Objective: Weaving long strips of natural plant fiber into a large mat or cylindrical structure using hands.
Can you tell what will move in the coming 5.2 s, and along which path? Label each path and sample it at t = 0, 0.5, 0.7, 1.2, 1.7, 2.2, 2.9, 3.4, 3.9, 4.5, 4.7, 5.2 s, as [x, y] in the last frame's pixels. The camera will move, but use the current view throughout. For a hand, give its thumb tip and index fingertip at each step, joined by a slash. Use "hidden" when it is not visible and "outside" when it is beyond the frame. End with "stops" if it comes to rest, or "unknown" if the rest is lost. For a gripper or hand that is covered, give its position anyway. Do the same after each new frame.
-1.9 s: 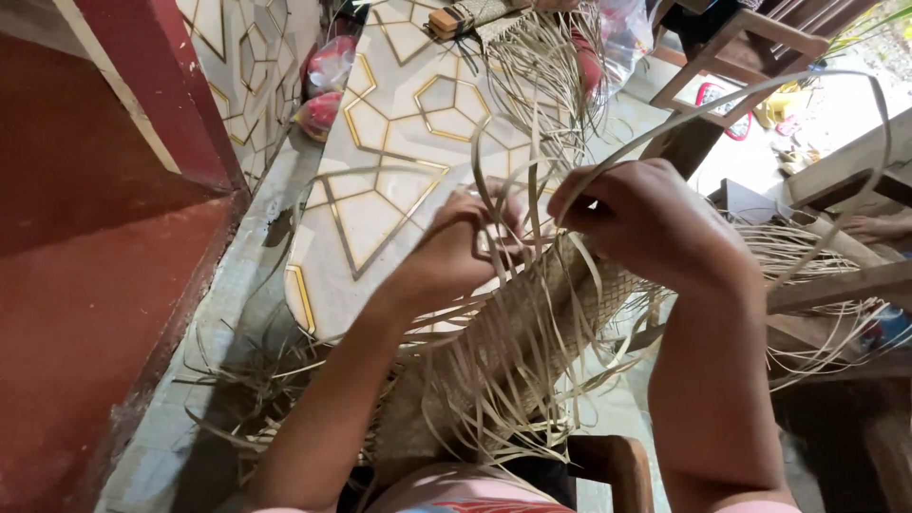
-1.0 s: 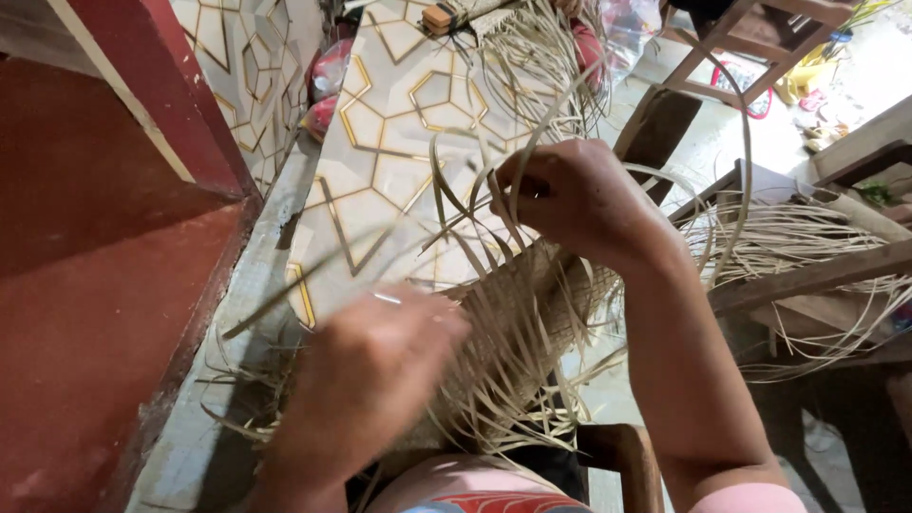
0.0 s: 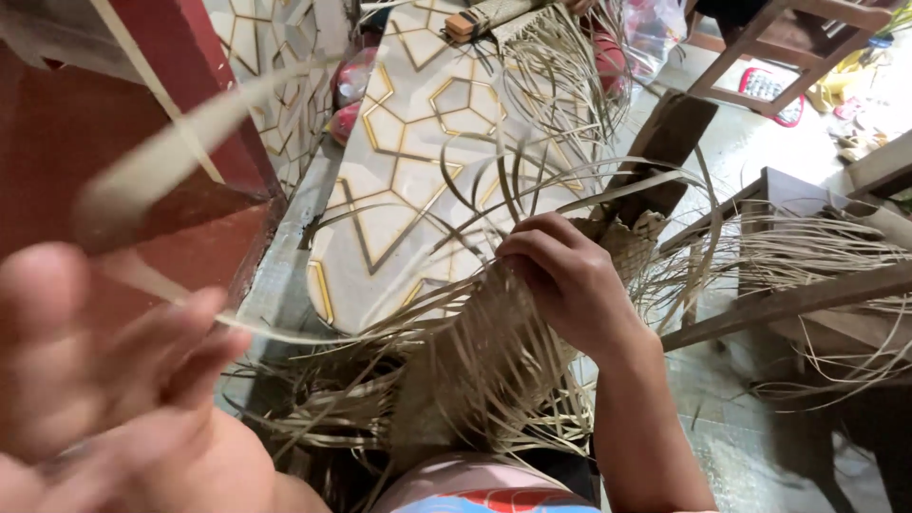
partly woven fiber mat with loose strips: [492, 349] [507, 338] [508, 340] [496, 346] [486, 348] [476, 358] [489, 360] [493, 360] stops
left hand: [129, 419]/[132, 339] [480, 275]/[472, 272] [478, 273]/[473, 278] [476, 273]/[480, 270] [471, 272]/[471, 273] [470, 273]/[477, 271] [478, 273]/[478, 278] [488, 284]/[493, 277] [493, 278]/[503, 269] [498, 268]/[507, 269] [498, 269]/[493, 275] [515, 271]/[507, 282]
right hand: [515, 253]/[503, 253] [575, 229]/[560, 222] [560, 233]/[543, 212] [532, 237]/[522, 236] [497, 276]/[501, 272] [495, 308]/[483, 309] [497, 315]/[500, 311] [503, 300]/[499, 294] [490, 265]/[489, 246] [539, 304]/[546, 290] [509, 301]/[510, 296] [514, 257]/[522, 246]

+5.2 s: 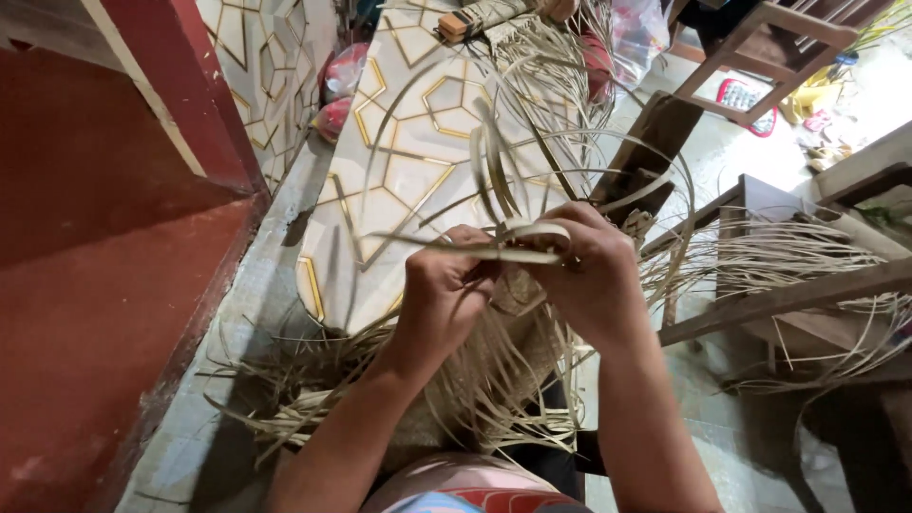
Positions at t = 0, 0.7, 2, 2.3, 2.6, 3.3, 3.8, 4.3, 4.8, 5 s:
partly woven fiber mat with loose strips: [496, 349] [506, 346] [505, 348] [515, 351] [511, 342] [510, 351] [515, 347] [517, 346] [508, 351] [511, 354]
left hand: [514, 266]/[505, 276] [522, 255]/[495, 270] [512, 260]/[497, 266] [513, 265]/[505, 260] [532, 260]/[527, 248] [537, 256]/[531, 258] [530, 256]/[530, 248] [556, 257]/[552, 264] [549, 259]/[557, 252] [553, 262]/[558, 248]
right hand: [514, 252]/[521, 241] [547, 303]/[577, 262] [540, 287]/[543, 279] [546, 266]/[539, 274] [559, 259]/[559, 236] [570, 288]/[585, 264] [562, 262]/[557, 263] [568, 251]/[578, 240] [567, 287]/[577, 275] [558, 287]/[573, 280]

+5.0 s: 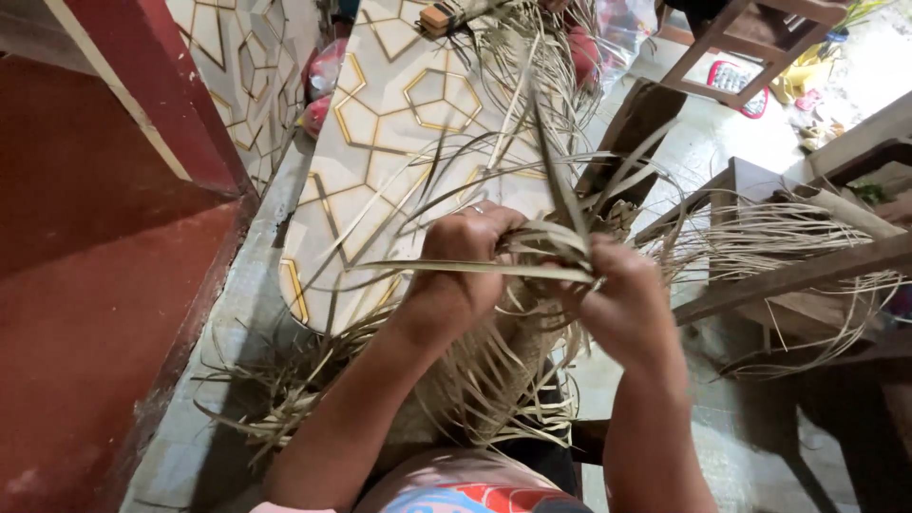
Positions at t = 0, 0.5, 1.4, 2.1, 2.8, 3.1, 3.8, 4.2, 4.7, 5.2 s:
partly woven fiber mat with loose strips: [487, 349] [508, 351] [496, 323] [486, 338] [495, 325] [509, 328] [507, 317] [516, 310] [496, 325] [507, 317]
left hand: [527, 254]/[532, 240] [519, 272]/[524, 253] [511, 190]/[529, 215] [525, 118]/[531, 133] [488, 10]/outside [749, 14]/[703, 23] outside/[580, 1] [516, 149]/[469, 150] [536, 211]/[519, 210] [547, 196]/[540, 191]
right hand: [532, 280]/[547, 271] [567, 237]/[551, 215] [499, 409]/[467, 369] [564, 282]/[571, 239] [673, 278]/[686, 218] [680, 269]/[674, 217] [710, 113]/[723, 113] [658, 207]/[660, 195] [528, 277]/[527, 268] [557, 170]/[555, 168]

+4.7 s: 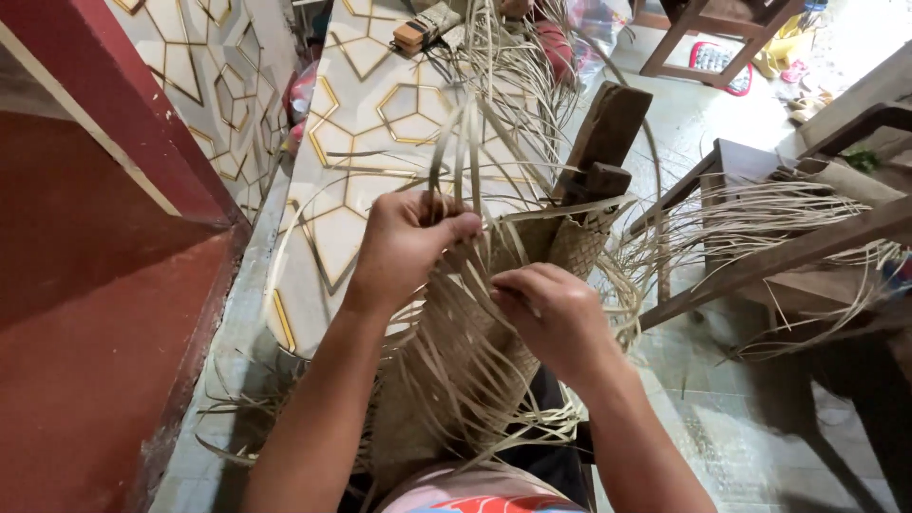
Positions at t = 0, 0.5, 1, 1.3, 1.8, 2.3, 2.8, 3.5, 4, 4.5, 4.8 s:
left hand: [494, 228]/[479, 227] [508, 210]/[501, 205] [341, 111]/[376, 144] [426, 287]/[427, 275] [421, 280]/[424, 274] [373, 305]/[380, 303] [412, 310]/[454, 275] [514, 191]/[506, 200] [508, 171]/[510, 183] [531, 207]/[513, 189] [497, 220]/[488, 217]
right hand: [498, 292]/[495, 283] [510, 185]/[508, 183] [509, 223]/[501, 222] [511, 227]/[500, 221] [511, 227]/[506, 226] [519, 227]/[506, 236] [542, 151]/[553, 78] [543, 217]/[527, 202] [506, 222]/[500, 221] [525, 228]/[510, 225] [517, 223]/[511, 217]

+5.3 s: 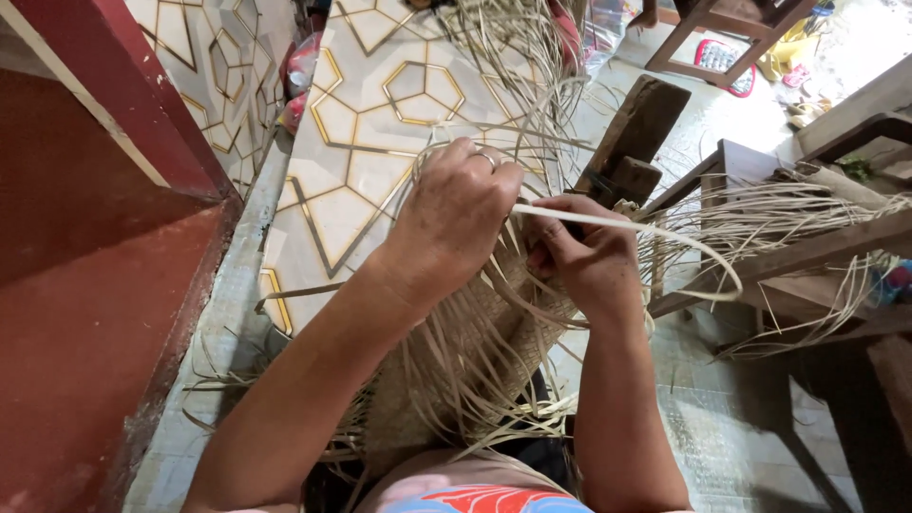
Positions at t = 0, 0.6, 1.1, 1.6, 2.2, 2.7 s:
partly woven fiber mat with loose strips: [473, 339] [464, 346] [458, 348] [448, 346] [460, 343] [461, 342]
left hand: [479, 197]/[497, 201] [503, 210]/[508, 226] [329, 183]/[345, 165] [377, 285]/[362, 296] [521, 229]/[498, 241] [524, 217]/[507, 230]
right hand: [531, 213]/[529, 208] [520, 207]/[515, 209] [516, 208]/[514, 202] [516, 201]/[515, 200] [518, 210]/[512, 203] [520, 228]/[524, 213]

